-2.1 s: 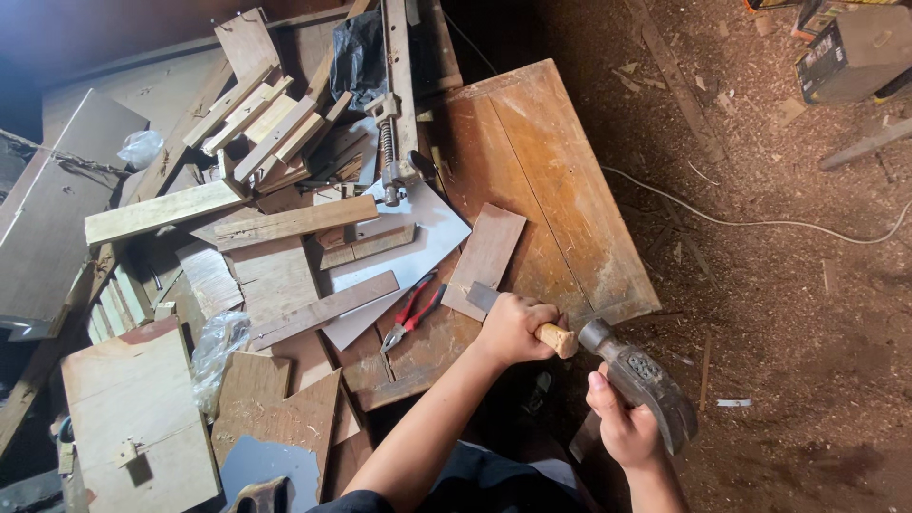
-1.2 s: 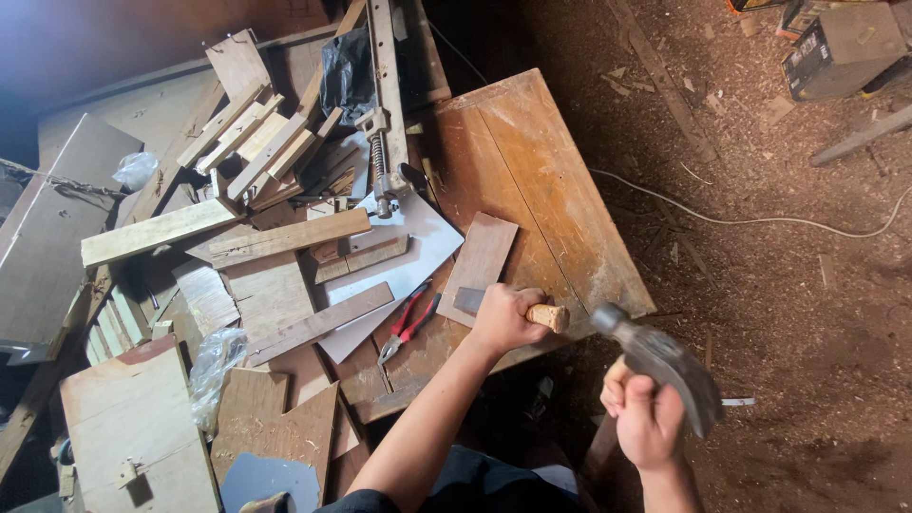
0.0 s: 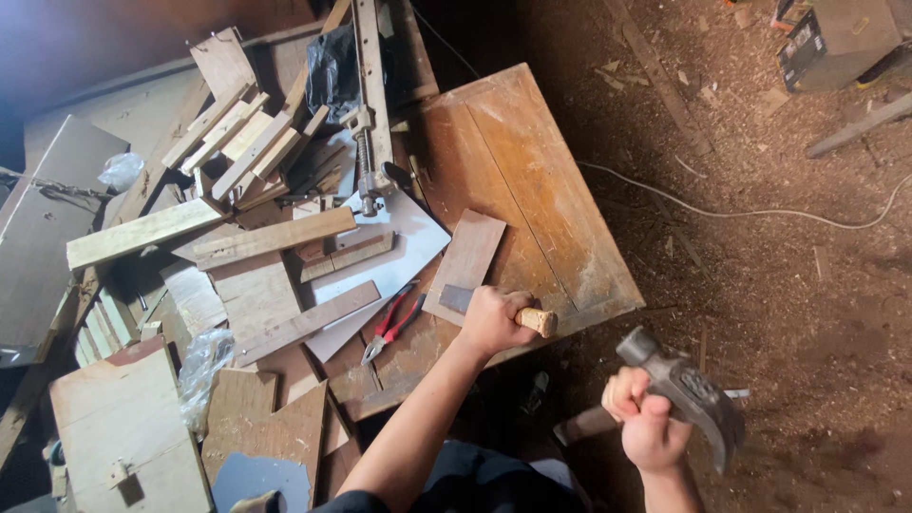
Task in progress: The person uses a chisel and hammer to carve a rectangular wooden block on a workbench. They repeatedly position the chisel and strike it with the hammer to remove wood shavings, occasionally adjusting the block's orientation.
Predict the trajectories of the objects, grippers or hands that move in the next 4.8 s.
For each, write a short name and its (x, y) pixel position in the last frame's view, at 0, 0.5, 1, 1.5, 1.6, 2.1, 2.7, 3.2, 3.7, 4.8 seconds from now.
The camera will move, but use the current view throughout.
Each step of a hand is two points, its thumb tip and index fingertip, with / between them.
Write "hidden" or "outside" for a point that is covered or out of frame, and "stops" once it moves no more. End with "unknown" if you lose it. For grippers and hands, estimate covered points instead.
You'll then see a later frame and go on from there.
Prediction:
wood-handled chisel: (497, 309) (496, 314) (484, 308) (480, 321) (452, 322) (389, 339) (402, 335) (485, 340) (504, 323) (505, 339)
claw hammer: (650, 406) (638, 399) (603, 390) (605, 361) (576, 347) (486, 316) (519, 323) (581, 355) (598, 389) (590, 386)
left hand: (538, 317)/(531, 313) (532, 316)/(529, 309) (524, 316)/(518, 310) (515, 322)/(490, 334) (481, 315)/(460, 331) (399, 328)/(383, 350) (429, 328)/(410, 345) (522, 359)/(505, 353) (541, 337)/(518, 331) (539, 370)/(533, 351)
right hand: (630, 389)/(612, 396) (599, 376)/(592, 367) (569, 365)/(569, 369) (573, 329)/(580, 329) (533, 321)/(548, 293) (440, 321)/(462, 274) (475, 327)/(480, 296) (558, 324)/(562, 340) (569, 375)/(569, 385) (561, 367)/(563, 366)

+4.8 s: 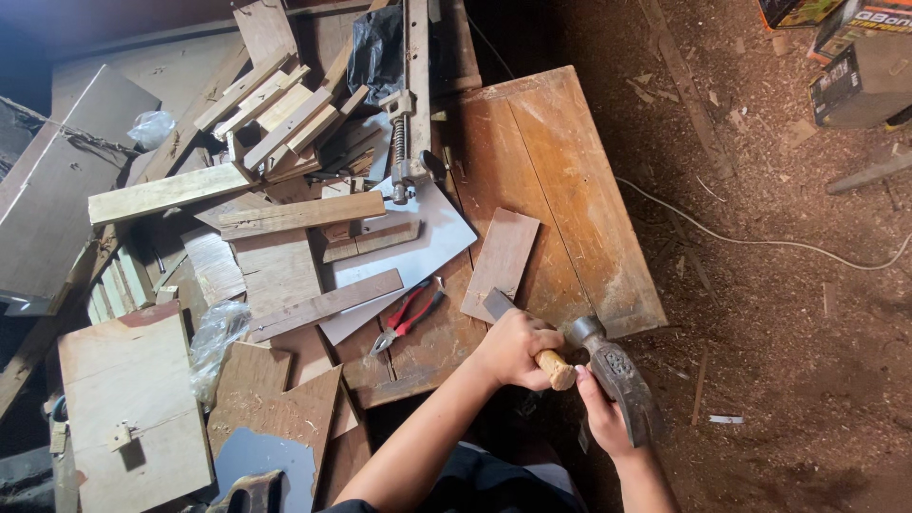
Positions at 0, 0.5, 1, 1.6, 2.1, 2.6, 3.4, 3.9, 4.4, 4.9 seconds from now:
wood-handled chisel: (529, 338) (524, 330) (507, 341) (497, 346) (490, 343) (491, 343) (491, 342) (494, 345) (489, 340) (489, 338)
claw hammer: (610, 392) (599, 393) (577, 401) (581, 406) (576, 410) (574, 416) (567, 433) (579, 453) (593, 460) (560, 444)
left hand: (561, 372)/(556, 352) (556, 360)/(545, 341) (545, 366)/(529, 351) (533, 368)/(510, 365) (522, 366)/(501, 360) (522, 367)/(501, 359) (525, 377)/(507, 359) (526, 371)/(510, 362) (519, 359)/(498, 354) (521, 360)/(503, 353)
right hand: (582, 371)/(583, 370) (572, 377)/(572, 363) (545, 381)/(552, 379) (547, 383)/(555, 389) (540, 389)/(550, 386) (537, 393)/(548, 393) (532, 439)/(558, 391) (540, 441)/(567, 407) (565, 458)/(606, 426) (521, 447)/(547, 409)

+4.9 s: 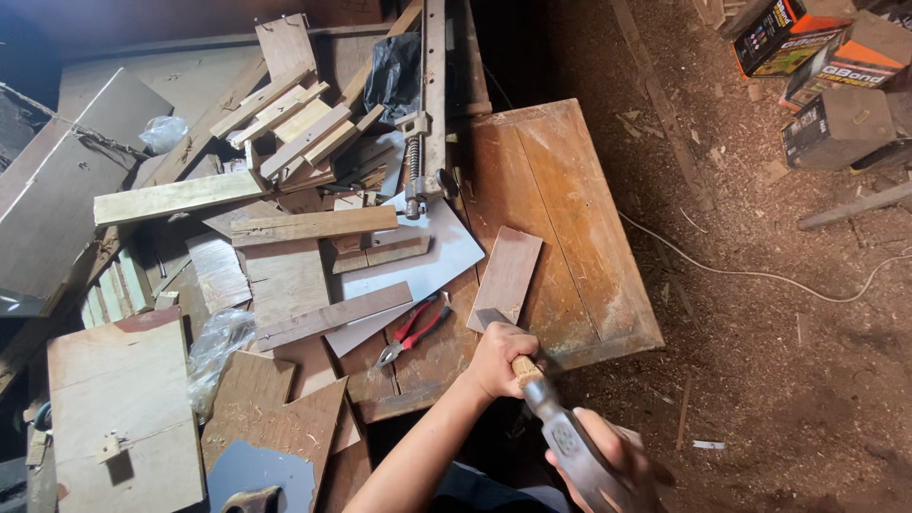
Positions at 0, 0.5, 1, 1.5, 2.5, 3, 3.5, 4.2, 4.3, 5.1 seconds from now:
wood-handled chisel: (510, 349) (515, 360) (505, 365) (507, 362) (473, 363) (490, 358) (501, 356) (510, 341) (509, 337) (520, 359)
claw hammer: (587, 455) (637, 439) (635, 408) (620, 405) (537, 346) (540, 353) (586, 378) (595, 447) (583, 442) (602, 455)
left hand: (542, 372)/(524, 365) (545, 387)/(526, 375) (533, 395)/(513, 384) (531, 395)/(511, 378) (499, 372)/(479, 376) (518, 370)/(498, 373) (532, 363)/(511, 371) (541, 337)/(518, 351) (540, 332)/(518, 347) (554, 360)/(529, 376)
right hand: (547, 458)/(574, 420) (594, 425)/(626, 399) (599, 383)/(606, 374) (593, 391)/(586, 389) (498, 330)/(531, 304) (506, 331)/(540, 316) (554, 346)/(562, 350) (573, 437)/(577, 433) (565, 439)/(569, 429) (572, 425)/(574, 422)

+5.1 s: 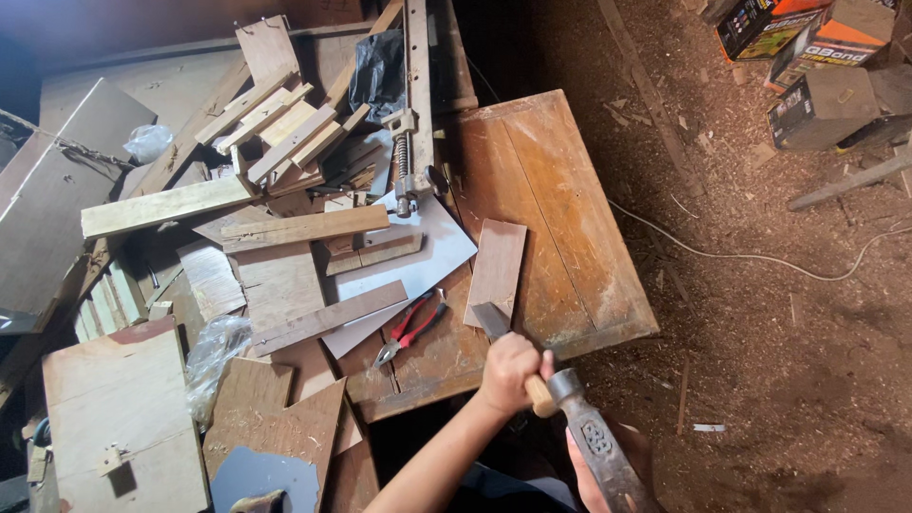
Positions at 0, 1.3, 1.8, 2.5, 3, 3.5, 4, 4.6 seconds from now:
wood-handled chisel: (517, 358) (519, 351) (517, 347) (514, 345) (510, 332) (510, 332) (516, 334) (504, 331)
claw hammer: (601, 449) (623, 429) (622, 425) (612, 433) (628, 439) (588, 428) (634, 422) (633, 419)
left hand: (551, 357)/(527, 374) (558, 344)/(531, 365) (555, 336)/(529, 358) (550, 331)/(526, 356) (542, 313)/(523, 341) (537, 309)/(523, 339) (553, 349)/(533, 346) (529, 316)/(516, 338)
right hand: (571, 421)/(573, 418) (589, 408)/(592, 412) (591, 406)/(591, 405) (575, 415)/(580, 418) (595, 426)/(603, 412) (581, 429)/(585, 409) (596, 411)/(596, 414) (597, 400)/(596, 411)

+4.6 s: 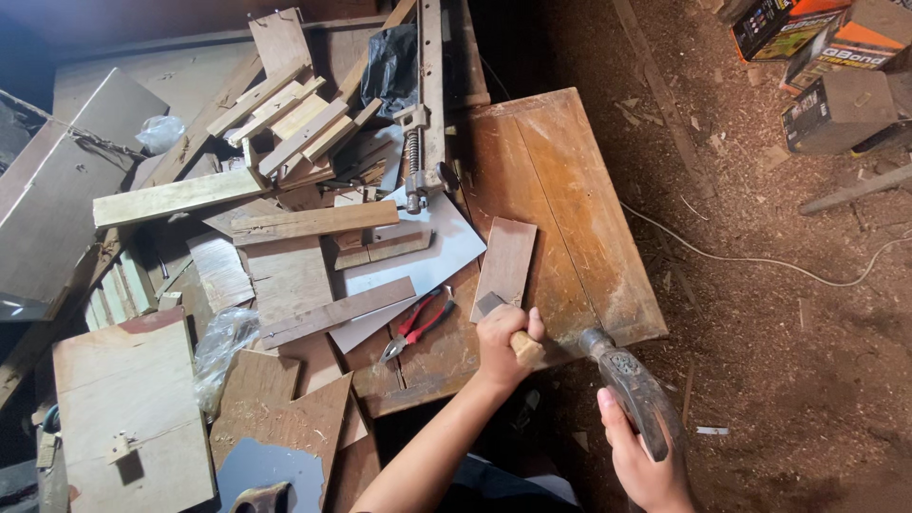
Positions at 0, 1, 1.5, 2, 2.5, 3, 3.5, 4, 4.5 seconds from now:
wood-handled chisel: (509, 326) (599, 336) (902, 337) (632, 296) (615, 304) (638, 331) (584, 297) (571, 321) (564, 309)
claw hammer: (636, 416) (572, 292) (568, 266) stops
small rectangular wooden block: (504, 272) (504, 272) (504, 272) (484, 287) (474, 278) (463, 296) (462, 306) stops
left hand: (533, 312)/(521, 333) (505, 282)/(497, 295) (629, 330)/(578, 292) (495, 315)/(455, 323) (500, 328)/(443, 307) (444, 327)/(430, 328) (440, 331)/(438, 331) (439, 334)/(433, 331) (450, 336)/(447, 336)
right hand: (600, 397)/(599, 408) (539, 250)/(557, 230) (528, 260)/(537, 274) (527, 275)/(531, 281) (530, 295)/(536, 300) (523, 319)/(522, 310) (508, 286)/(510, 282) (496, 297)/(496, 286) (500, 289)/(500, 278)

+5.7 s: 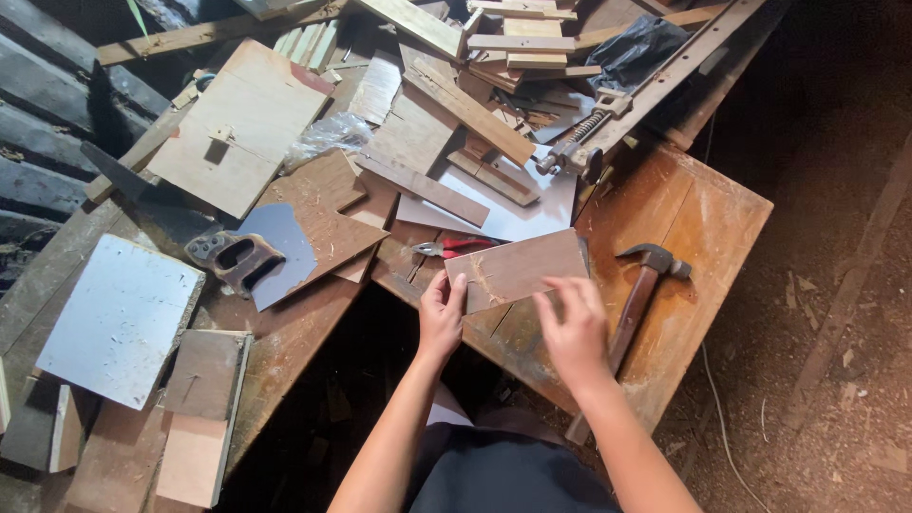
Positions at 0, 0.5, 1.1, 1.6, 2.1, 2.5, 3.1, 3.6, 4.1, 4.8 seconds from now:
wood-handled chisel: hidden hidden (609, 300) (609, 300) (609, 300) (609, 300) (609, 300) (609, 300) (609, 300) (607, 320)
small rectangular wooden block: (516, 269) (533, 288) (523, 281) (503, 260) (515, 260) (518, 261) (502, 231) (537, 226) (551, 234) (518, 287)
left hand: (462, 281)/(468, 270) (485, 284)/(487, 275) (496, 290)/(486, 280) (446, 273)/(454, 264) (461, 280)/(468, 272) (469, 283)/(474, 275) (473, 278)/(470, 274) (489, 295)/(493, 291) (467, 286)/(470, 285) (524, 326)/(486, 295)
right hand: (539, 300)/(547, 285) (506, 282)/(507, 274) (559, 259)/(560, 263) (511, 284)/(517, 272) (498, 299)/(504, 286) (509, 293)/(514, 290) (532, 278)/(535, 285) (530, 285)/(531, 279) (549, 290)/(547, 287) (558, 318)/(575, 318)

